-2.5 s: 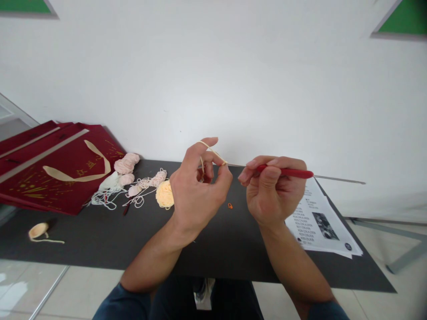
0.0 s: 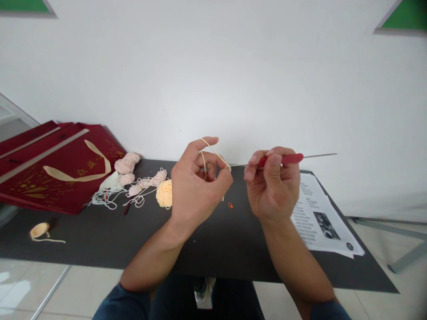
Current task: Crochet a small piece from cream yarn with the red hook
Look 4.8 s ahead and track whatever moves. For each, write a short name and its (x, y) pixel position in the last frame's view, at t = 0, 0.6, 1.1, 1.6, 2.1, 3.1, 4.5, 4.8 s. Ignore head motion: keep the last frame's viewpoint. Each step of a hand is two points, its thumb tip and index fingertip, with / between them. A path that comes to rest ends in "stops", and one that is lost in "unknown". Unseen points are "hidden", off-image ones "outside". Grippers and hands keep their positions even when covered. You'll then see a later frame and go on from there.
red crochet hook: (280, 159) (283, 185) (248, 195) (247, 184) (261, 186) (277, 162) (269, 162) (271, 161)
cream yarn crochet piece: (229, 167) (223, 167) (218, 156) (217, 158) (223, 166) (223, 182) (224, 162) (226, 161)
left hand: (227, 169)/(219, 141) (223, 172)/(218, 143) (219, 152)/(203, 134) (219, 156)/(209, 127) (225, 168)/(218, 133) (225, 186)/(240, 154) (231, 163)/(223, 131) (229, 165)/(226, 138)
right hand: (272, 154)/(268, 158) (257, 177)/(261, 176) (229, 186)/(237, 182) (231, 180)/(236, 175) (238, 177)/(236, 176) (266, 159)/(263, 163) (261, 152)/(256, 156) (262, 150)/(256, 155)

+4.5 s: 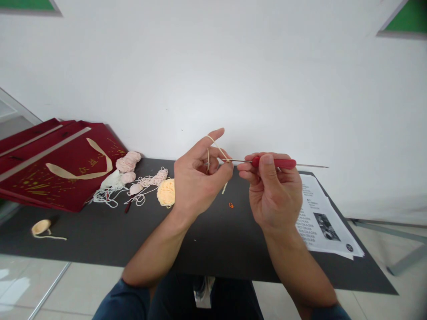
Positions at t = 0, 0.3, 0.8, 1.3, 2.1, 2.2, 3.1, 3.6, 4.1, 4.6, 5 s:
red crochet hook: (274, 163) (275, 162) (272, 159) (259, 186) (280, 161) (281, 161) (276, 164) (277, 168) (277, 170) (276, 176) (276, 173)
cream yarn crochet piece: (228, 162) (229, 162) (230, 160) (233, 155) (227, 156) (227, 155) (219, 161) (221, 167) (219, 169) (218, 172) (216, 175)
left hand: (234, 163)/(228, 132) (233, 165)/(230, 138) (234, 161)/(229, 132) (235, 151)/(221, 126) (231, 155)/(222, 127) (230, 156)/(221, 128) (223, 162)/(223, 140) (226, 169)/(229, 149) (226, 171)/(230, 152) (222, 178)/(230, 158) (220, 181)/(229, 165)
right hand: (266, 153)/(260, 157) (266, 151)/(260, 156) (264, 150)/(257, 155) (240, 179)/(248, 167) (267, 159)/(271, 157) (268, 160)/(272, 158) (257, 161)/(264, 160) (260, 168)/(268, 165) (259, 171)/(267, 166) (257, 179)/(267, 174) (258, 176)/(265, 171)

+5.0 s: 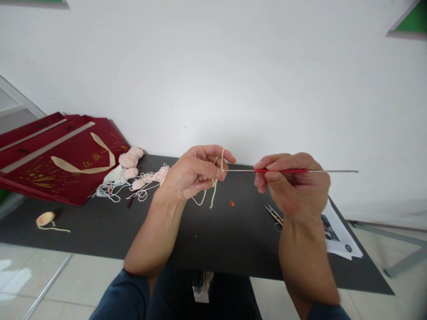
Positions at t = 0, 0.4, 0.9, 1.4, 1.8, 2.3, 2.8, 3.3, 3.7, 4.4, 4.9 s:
red crochet hook: (282, 171) (284, 169) (280, 158) (259, 158) (261, 157) (262, 156) (262, 159) (250, 159) (230, 172) (219, 168) (219, 172)
cream yarn crochet piece: (222, 172) (224, 174) (230, 167) (236, 159) (236, 159) (234, 158) (239, 169) (237, 174) (224, 184) (217, 184) (217, 186)
orange stitch marker: (232, 204) (232, 204) (232, 204) (232, 204) (232, 204) (232, 204) (232, 204) (232, 204) (233, 203) (227, 181) (224, 181)
left hand: (226, 177)/(234, 162) (227, 180)/(236, 164) (237, 170)/(236, 155) (241, 160)/(237, 148) (240, 161)/(239, 146) (236, 160)/(237, 147) (246, 175)/(250, 162) (241, 181)/(247, 170) (230, 187)/(230, 179) (221, 185)/(221, 178) (220, 188)/(222, 181)
right hand: (264, 173)/(271, 168) (269, 171)/(275, 166) (270, 156)/(271, 157) (259, 149)/(255, 155) (259, 147)/(254, 155) (260, 147)/(256, 154) (254, 149)/(253, 161) (248, 158)/(241, 169) (232, 203)/(233, 203) (228, 180)/(227, 180) (222, 185)/(225, 185)

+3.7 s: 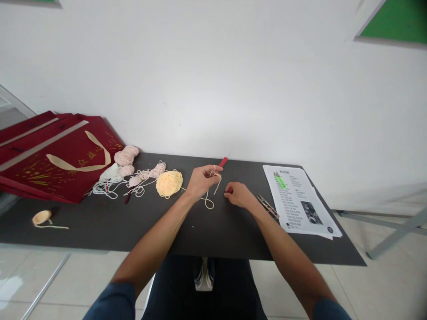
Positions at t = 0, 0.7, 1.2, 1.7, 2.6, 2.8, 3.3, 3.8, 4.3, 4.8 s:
red crochet hook: (222, 164) (213, 160) (212, 163) (219, 167) (226, 173) (226, 173) (224, 172) (213, 166) (217, 166) (217, 167)
orange stitch marker: (226, 193) (220, 171) (217, 171) (220, 174) (222, 169) (222, 169) (219, 173) (221, 177) (222, 179) (221, 181)
left hand: (222, 177)/(222, 170) (214, 176)/(214, 169) (213, 178)/(215, 172) (217, 183)/(221, 177) (216, 180)/(220, 174) (220, 181)/(221, 174) (222, 184)/(224, 181) (215, 181)/(218, 177) (219, 181)/(219, 179) (218, 182)/(220, 180)
right hand: (226, 194)/(226, 194) (220, 170)/(220, 171) (215, 175)/(218, 175) (221, 173)/(220, 173) (224, 170)/(224, 174) (224, 170)/(224, 174) (226, 170)/(220, 173) (220, 180)/(222, 172) (219, 182)/(224, 180) (219, 184)/(222, 182)

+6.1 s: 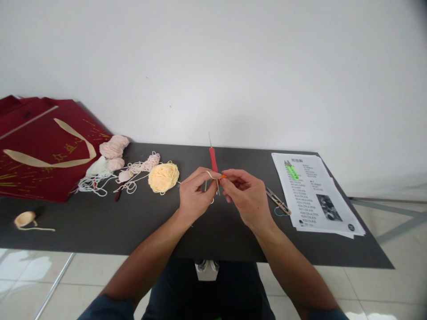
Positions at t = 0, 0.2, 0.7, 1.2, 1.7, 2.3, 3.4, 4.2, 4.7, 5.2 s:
red crochet hook: (213, 160) (213, 160) (217, 163) (218, 163) (221, 164) (225, 170) (225, 167) (234, 173) (250, 155) (246, 146)
cream yarn crochet piece: (216, 179) (217, 178) (217, 179) (218, 179) (219, 178) (219, 178) (217, 174) (217, 177) (223, 160) (221, 149)
orange stitch marker: (223, 176) (223, 176) (222, 177) (223, 177) (223, 177) (224, 176) (222, 172) (221, 180) (228, 166) (225, 152)
left hand: (216, 179)/(222, 177) (217, 179)/(223, 177) (219, 181)/(222, 178) (218, 181)/(223, 177) (222, 183)/(224, 177) (225, 180)/(227, 178) (218, 172)/(220, 170) (218, 177)/(219, 173) (231, 164)/(224, 147) (224, 151)/(222, 142)
right hand: (220, 179)/(222, 175) (221, 177)/(222, 175) (222, 177)/(221, 174) (225, 174)/(227, 178) (225, 175)/(224, 177) (227, 175)/(226, 175) (226, 171)/(227, 175) (228, 170)/(225, 170) (241, 151)/(237, 153) (233, 141)/(235, 142)

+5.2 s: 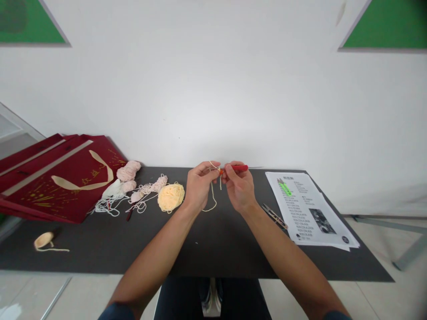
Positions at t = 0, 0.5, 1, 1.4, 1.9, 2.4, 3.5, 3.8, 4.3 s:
red crochet hook: (236, 168) (245, 159) (238, 158) (241, 156) (242, 156) (239, 157) (249, 154) (255, 153) (257, 158)
cream yarn crochet piece: (220, 171) (226, 161) (223, 161) (223, 159) (221, 159) (217, 157) (220, 161) stops
orange stitch marker: (222, 172) (223, 169) (224, 164) (226, 160) (225, 159) (219, 156) (225, 158) stops
left hand: (222, 172)/(220, 165) (229, 163)/(223, 150) (225, 163)/(216, 146) (224, 159)/(215, 147) (222, 158)/(214, 147) (219, 157)/(210, 146) (223, 161)/(214, 149) stops
right hand: (227, 165)/(229, 166) (237, 154)/(237, 158) (233, 153)/(232, 156) (238, 151)/(235, 154) (236, 154)/(236, 156) (232, 154)/(232, 155) (242, 151)/(240, 154) (247, 150)/(247, 153) (246, 157)/(246, 158)

